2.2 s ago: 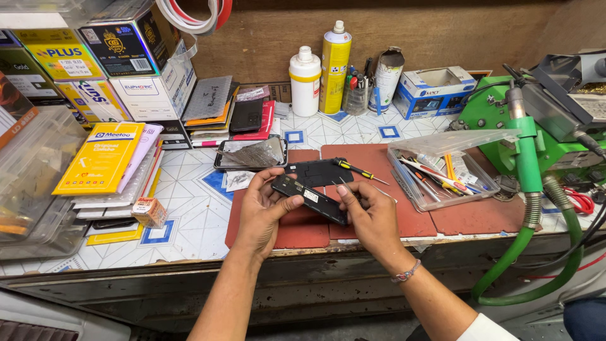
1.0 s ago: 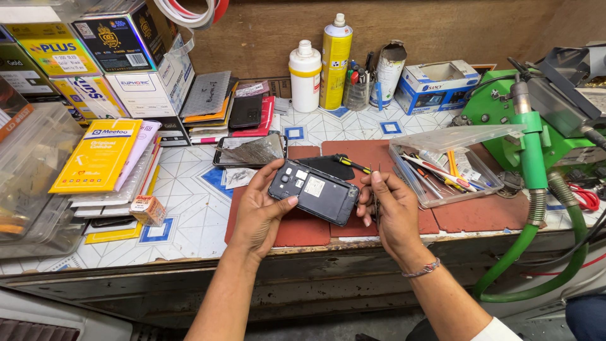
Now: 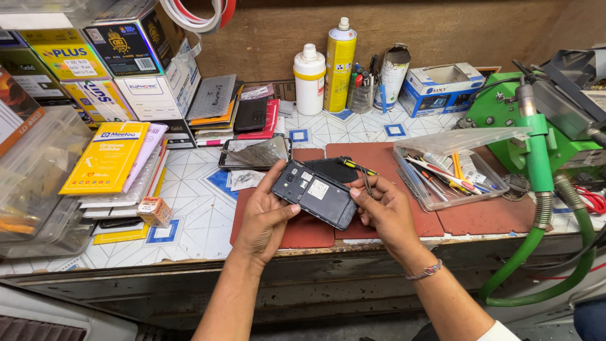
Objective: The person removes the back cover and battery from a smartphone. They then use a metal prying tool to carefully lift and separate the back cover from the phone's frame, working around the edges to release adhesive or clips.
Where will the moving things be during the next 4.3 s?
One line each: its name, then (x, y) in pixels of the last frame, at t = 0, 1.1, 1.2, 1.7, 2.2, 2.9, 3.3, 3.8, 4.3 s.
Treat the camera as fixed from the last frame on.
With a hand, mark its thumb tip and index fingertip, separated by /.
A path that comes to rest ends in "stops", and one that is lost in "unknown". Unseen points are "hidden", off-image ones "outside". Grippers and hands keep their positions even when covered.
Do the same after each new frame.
metal tweezers: (367, 186) (367, 188) (368, 188) (372, 188) (375, 190) (370, 191) (368, 195) (351, 199) (319, 195)
left hand: (299, 211)/(286, 161) (306, 220)/(290, 161) (307, 220)/(290, 160) (306, 220)/(301, 178) (307, 216)/(297, 173) (305, 209)/(291, 161) (299, 199)/(296, 166) (278, 184)/(296, 167) (284, 187)/(304, 172)
right hand: (355, 192)/(354, 187) (361, 193)/(353, 189) (362, 192)/(353, 188) (366, 190)/(356, 186) (364, 191)/(357, 188) (359, 196)/(352, 193) (357, 200)/(351, 197) (346, 203)/(339, 202) (325, 199)/(329, 204)

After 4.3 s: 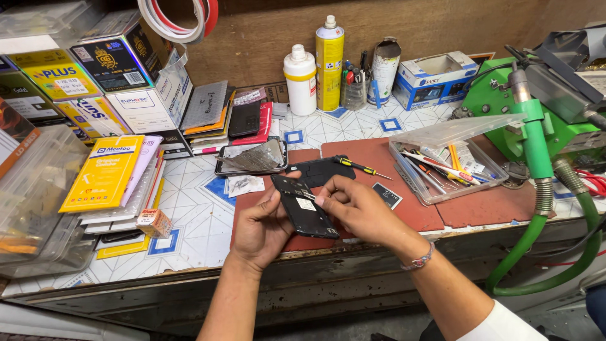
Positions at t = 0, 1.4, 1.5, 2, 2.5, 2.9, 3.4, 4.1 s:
left hand: (277, 192)/(297, 174) (283, 194)/(303, 176) (282, 195)/(302, 175) (285, 196)/(305, 175) (282, 193)/(304, 180) (285, 195)/(308, 183) (294, 216)/(322, 195) (299, 213)/(322, 194)

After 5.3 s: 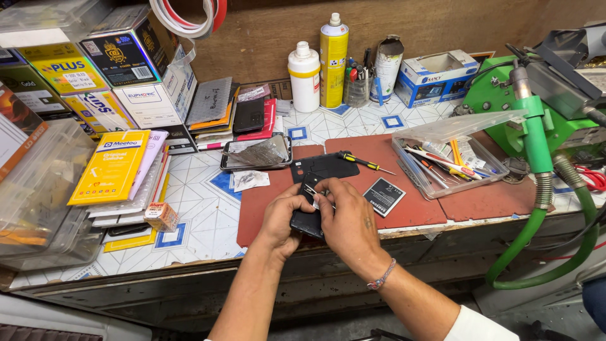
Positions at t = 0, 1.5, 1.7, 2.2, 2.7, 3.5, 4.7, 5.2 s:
black smartphone with open back: (309, 207) (309, 206) (312, 206) (308, 195) (315, 191) (317, 190) (314, 195) (316, 197)
metal tweezers: (313, 192) (318, 184) (325, 177) (321, 185) (321, 192) (321, 193) (339, 191) (338, 190)
left hand: (308, 206)/(319, 185) (308, 206)/(320, 188) (306, 208)/(320, 187) (285, 179)/(315, 181) (297, 182)/(315, 168) (308, 187)/(305, 168) (288, 188)/(310, 178) (291, 190)/(312, 183)
right hand: (318, 196)/(321, 189) (322, 190)/(326, 184) (329, 182)/(331, 176) (322, 190)/(322, 188) (326, 197)/(321, 192) (330, 206)/(323, 202) (344, 196)/(329, 201) (343, 198)/(328, 202)

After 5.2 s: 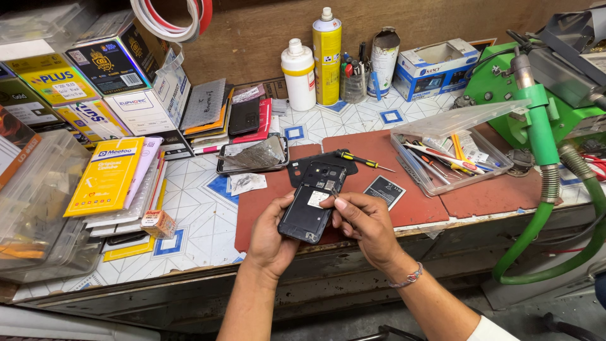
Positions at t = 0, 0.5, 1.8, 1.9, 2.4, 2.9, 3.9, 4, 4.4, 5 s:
black smartphone with open back: (312, 202) (313, 202) (312, 202) (312, 201) (314, 199) (316, 198) (314, 194) (311, 193) (306, 189) (298, 198)
metal tweezers: (335, 194) (335, 198) (336, 193) (337, 194) (342, 190) (342, 189) (340, 190) (343, 191) (344, 191) (336, 215)
left hand: (287, 195)/(309, 187) (286, 197)/(308, 185) (283, 198)/(307, 185) (284, 199)/(308, 184) (287, 199)/(310, 183) (289, 199)/(311, 183) (286, 195)/(309, 187) (282, 191)/(309, 189) (275, 188)/(307, 184) (267, 190)/(302, 186)
right hand: (340, 202)/(325, 206) (341, 203)/(325, 208) (342, 201)/(329, 207) (342, 201)/(330, 207) (346, 197)/(331, 203) (348, 194)/(333, 200) (346, 194)/(329, 195) (348, 194)/(331, 194) (349, 192)/(332, 192) (323, 235)/(316, 217)

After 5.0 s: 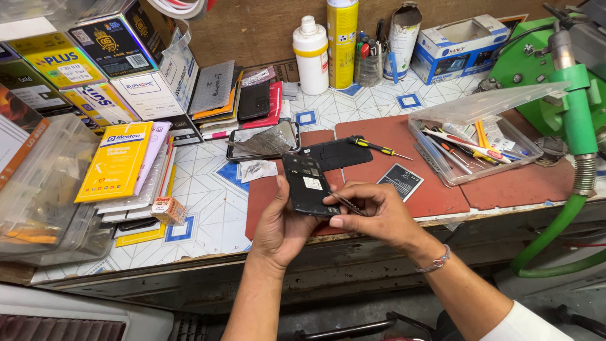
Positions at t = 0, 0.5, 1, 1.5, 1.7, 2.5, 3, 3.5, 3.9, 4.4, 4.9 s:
black smartphone with open back: (310, 185) (313, 187) (314, 187) (306, 187) (306, 187) (309, 181) (311, 182) (313, 186) (319, 186) (329, 175) (319, 177)
metal tweezers: (348, 204) (349, 182) (353, 180) (354, 193) (358, 182) (361, 180) (339, 192) (338, 195) (338, 196) (347, 190) (340, 196)
left hand: (278, 176)/(313, 173) (280, 179)/(313, 172) (281, 180)/(314, 173) (280, 188)/(286, 154) (280, 186)/(284, 154) (284, 178)/(313, 166) (294, 186)/(322, 174) (297, 196)/(318, 187) (307, 201)/(322, 179) (310, 186)/(327, 170) (300, 189)/(311, 182)
right hand: (335, 224)/(328, 205) (342, 196)/(336, 191) (344, 194)/(336, 188) (362, 184)/(339, 183) (365, 177)/(358, 165) (360, 177)/(338, 185) (337, 191)/(332, 190) (335, 194)/(332, 194) (333, 198)/(335, 198) (338, 194)/(342, 187) (331, 195)/(336, 196)

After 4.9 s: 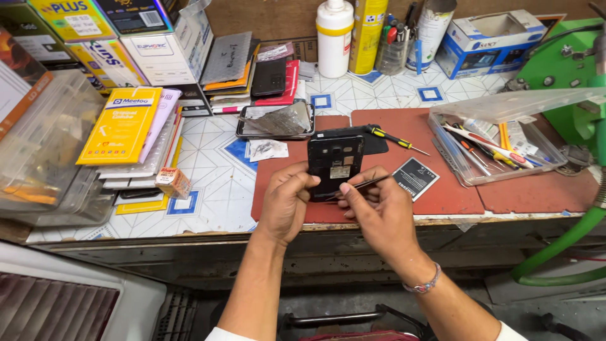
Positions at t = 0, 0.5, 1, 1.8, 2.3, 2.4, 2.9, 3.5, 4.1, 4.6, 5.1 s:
black smartphone with open back: (335, 166) (332, 165) (333, 167) (335, 166) (335, 162) (336, 161) (343, 159) (344, 158) (353, 159) (356, 162) (355, 165)
metal tweezers: (355, 188) (353, 180) (354, 181) (382, 183) (386, 179) (388, 177) (387, 173) (396, 172) (384, 174) (380, 176) (370, 177)
left hand: (314, 175)/(326, 169) (313, 177)/(325, 166) (315, 179)/(327, 165) (330, 182)/(332, 162) (332, 179)/(333, 158) (332, 177)/(334, 158) (339, 174)/(342, 152) (340, 179)/(346, 168) (344, 182)/(344, 161) (348, 179)/(349, 165) (347, 180)/(348, 166)
right hand: (346, 186)/(351, 187) (343, 179)/(348, 183) (344, 180)/(347, 184) (367, 180)/(371, 180) (374, 178)/(378, 180) (374, 176)/(379, 178) (374, 172)/(380, 173) (386, 172)/(388, 168) (379, 175)/(380, 169) (370, 181)/(375, 175) (366, 179)/(371, 174)

